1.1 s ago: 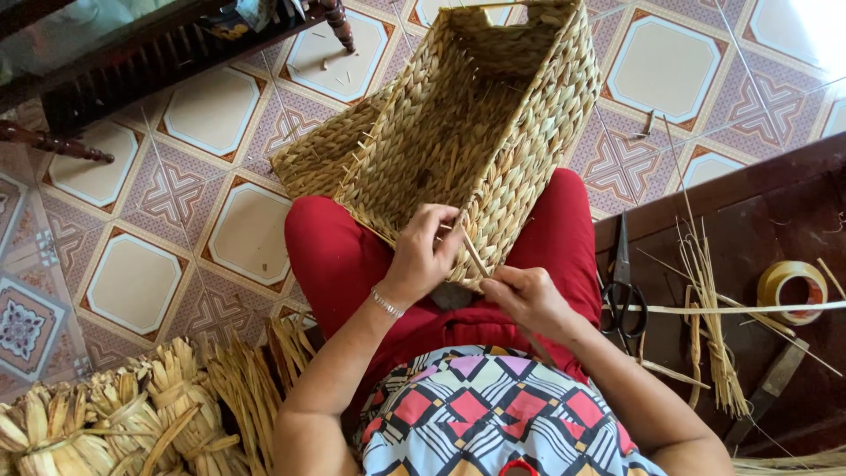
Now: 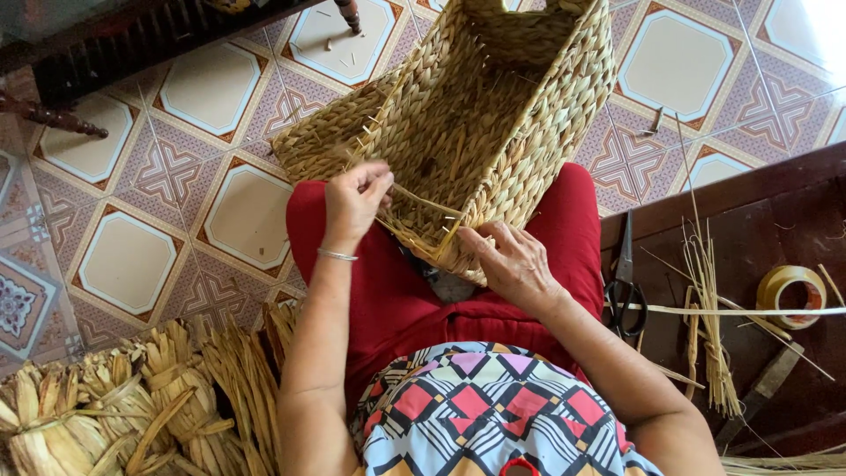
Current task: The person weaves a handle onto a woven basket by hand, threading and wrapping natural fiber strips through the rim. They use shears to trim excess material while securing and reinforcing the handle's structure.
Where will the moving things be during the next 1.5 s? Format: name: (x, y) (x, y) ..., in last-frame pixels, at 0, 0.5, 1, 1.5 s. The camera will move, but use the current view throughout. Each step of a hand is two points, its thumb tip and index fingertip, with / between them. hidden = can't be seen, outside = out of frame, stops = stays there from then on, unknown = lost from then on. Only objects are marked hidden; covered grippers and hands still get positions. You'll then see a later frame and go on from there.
left hand: (386, 175)/(370, 147) (397, 170)/(417, 187) (444, 218)/(442, 199) (459, 222)/(457, 204)

